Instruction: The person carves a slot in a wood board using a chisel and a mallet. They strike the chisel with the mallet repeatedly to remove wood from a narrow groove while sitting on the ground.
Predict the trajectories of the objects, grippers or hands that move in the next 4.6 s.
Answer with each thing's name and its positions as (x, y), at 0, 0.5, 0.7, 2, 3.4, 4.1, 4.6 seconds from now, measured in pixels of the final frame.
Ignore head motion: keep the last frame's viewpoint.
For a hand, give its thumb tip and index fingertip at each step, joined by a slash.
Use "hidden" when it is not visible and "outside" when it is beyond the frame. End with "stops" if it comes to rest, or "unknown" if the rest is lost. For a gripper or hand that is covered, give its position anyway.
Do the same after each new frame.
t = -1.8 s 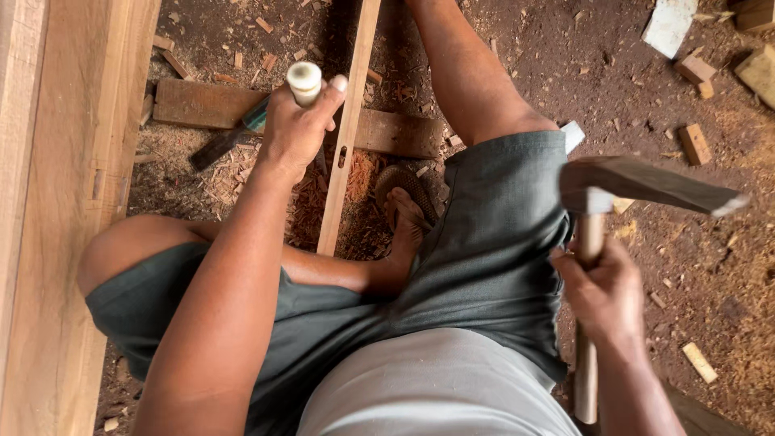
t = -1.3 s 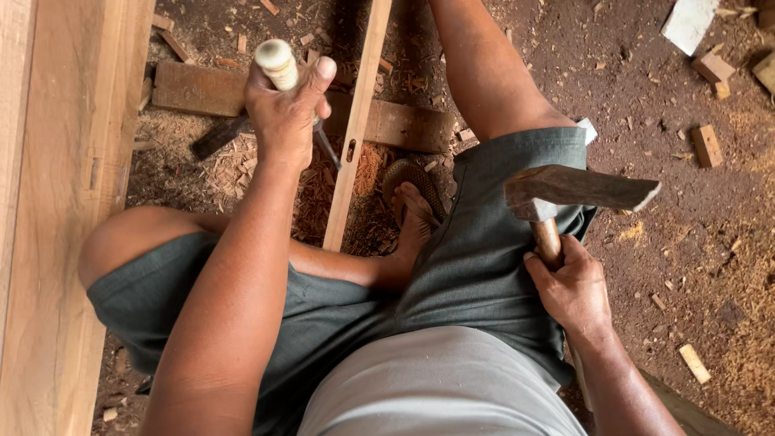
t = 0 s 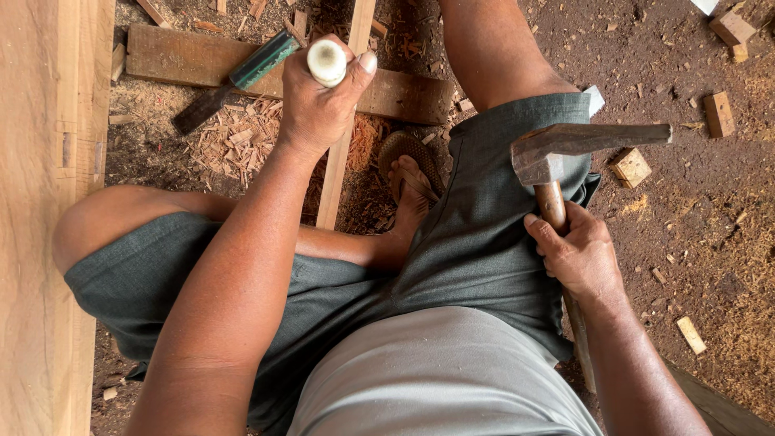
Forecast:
white-handled chisel: (327, 68) (355, 74) (362, 76) (356, 88) (357, 104) (307, 78) (315, 71)
adze-head hammer with wooden handle: (550, 197) (554, 194) (557, 192) (656, 146) (522, 168) (554, 188) (550, 179)
left hand: (371, 55)/(357, 77) (392, 70)/(376, 86) (398, 78)/(381, 90) (394, 85)/(384, 85) (375, 106)/(359, 103) (351, 60)/(333, 93) (359, 56)/(339, 92)
right hand: (528, 219)/(535, 220) (527, 215)/(537, 224) (527, 214)/(540, 225) (546, 170)/(580, 170) (499, 200)/(514, 190) (529, 203)/(546, 206) (525, 197)/(542, 197)

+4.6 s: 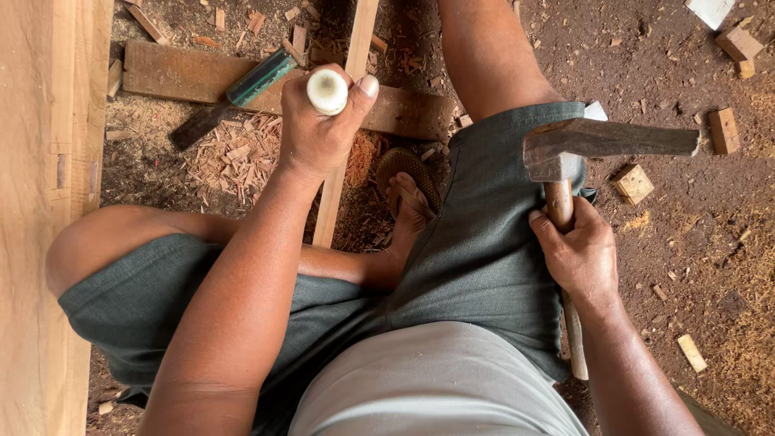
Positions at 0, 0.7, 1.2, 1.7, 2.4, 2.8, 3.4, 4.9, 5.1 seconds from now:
white-handled chisel: (327, 94) (354, 101) (361, 106) (363, 104) (368, 104) (370, 94) (367, 104) (333, 81) (333, 79)
adze-head hammer with wooden handle: (558, 196) (556, 195) (548, 200) (691, 96) (768, 213) (494, 127) (446, 122) (556, 181) (557, 181)
left hand: (370, 81)/(350, 114) (388, 89)/(376, 110) (398, 97)/(382, 115) (400, 106)/(394, 104) (407, 105)/(392, 108) (401, 105)/(394, 102) (395, 111)/(385, 105) (375, 73)/(364, 93) (379, 73)/(367, 93)
right hand: (533, 214)/(550, 214) (533, 215)/(550, 215) (527, 220)/(544, 219) (505, 166)/(526, 151) outside (483, 175)/(503, 147) (463, 167)/(476, 142) (536, 217)/(544, 205) (536, 217)/(543, 209)

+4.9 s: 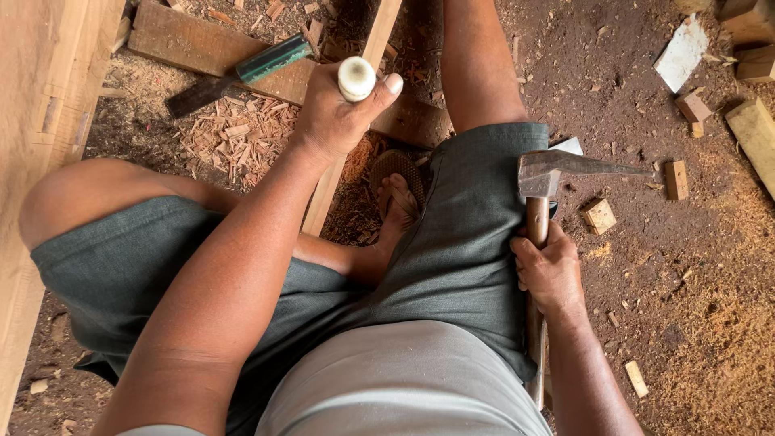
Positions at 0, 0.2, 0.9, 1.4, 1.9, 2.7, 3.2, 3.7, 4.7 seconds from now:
white-handled chisel: (355, 82) (355, 80) (386, 82) (390, 90) (387, 87) (377, 97) (369, 91) (377, 97) (368, 121)
adze-head hammer with wooden handle: (538, 213) (538, 213) (537, 213) (536, 213) (533, 215) (666, 213) (447, 130) (547, 100) (463, 163)
left hand: (398, 83)/(381, 100) (400, 84)/(383, 101) (417, 88)/(395, 107) (422, 95)/(401, 111) (422, 98)/(402, 111) (410, 104)/(396, 116) (402, 106)/(397, 100) (404, 115)/(396, 111) (396, 138)/(381, 138)
right hand: (516, 243)/(524, 234) (516, 243)/(522, 237) (515, 240)/(521, 236) (514, 241)/(520, 235) (512, 242)/(518, 237) (594, 222)/(610, 207) (450, 167)/(471, 150) (507, 147)/(518, 158) (480, 196)/(478, 177)

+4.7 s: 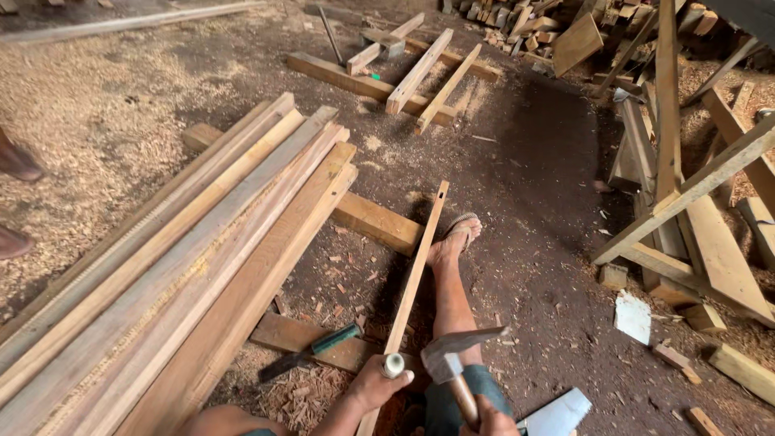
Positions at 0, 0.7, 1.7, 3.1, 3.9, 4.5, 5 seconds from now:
white-handled chisel: (392, 367) (396, 355) (367, 336) (374, 336) (377, 335) stops
adze-head hammer with wooden handle: (459, 385) (461, 375) (532, 425) (524, 420) stops
left hand: (413, 377)/(403, 379) (413, 366)/(404, 358) (391, 333)/(384, 339) (399, 333)/(390, 351) (401, 334)/(391, 348) stops
right hand: (478, 410)/(473, 395) (472, 412)/(478, 397) outside outside stops

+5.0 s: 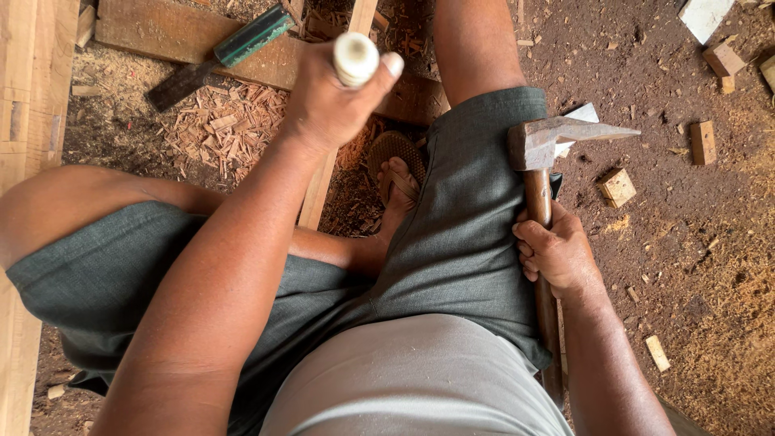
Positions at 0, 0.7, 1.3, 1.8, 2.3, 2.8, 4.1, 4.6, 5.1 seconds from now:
white-handled chisel: (354, 64) (344, 51) (378, 61) (359, 54) (313, 38) (364, 61) (339, 42) (365, 63) (362, 64)
left hand: (396, 60)/(380, 85) (386, 49)/(373, 74) (415, 62)/(398, 75) (397, 54)/(383, 75) (362, 34)/(357, 51) (402, 60)/(385, 81) (383, 42)/(372, 68) (405, 66)/(388, 82) (402, 67)/(384, 86)

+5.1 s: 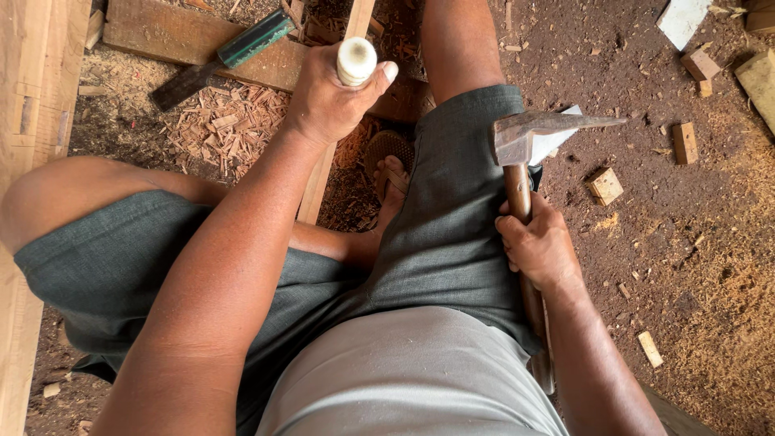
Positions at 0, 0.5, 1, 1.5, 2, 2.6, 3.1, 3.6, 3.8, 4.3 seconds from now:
white-handled chisel: (355, 65) (344, 79) (354, 72) (352, 86) (357, 78) (362, 69) (355, 69) (164, 33) (345, 111) (406, 158)
adze-head hammer with wooden handle: (517, 185) (428, 101) (461, 80) (423, 97) (423, 94) outside (509, 160) (523, 178) (529, 177) (540, 173)
left hand: (393, 67)/(376, 85) (391, 77)/(386, 79) (390, 76)/(385, 82) (393, 88)/(390, 61) (402, 93)/(394, 74) (392, 80)/(385, 82) (383, 76)/(371, 82) (311, 18)/(287, 34) (380, 96)/(362, 109) (443, 162)/(422, 160)
right hand: (501, 221)/(505, 211) (444, 151)/(464, 126) (453, 144)/(480, 121) (442, 144)/(456, 124) (465, 130)/(473, 110) outside (498, 198)/(512, 195) (503, 208)/(510, 206) (505, 205)/(513, 203) (514, 210)/(522, 204)

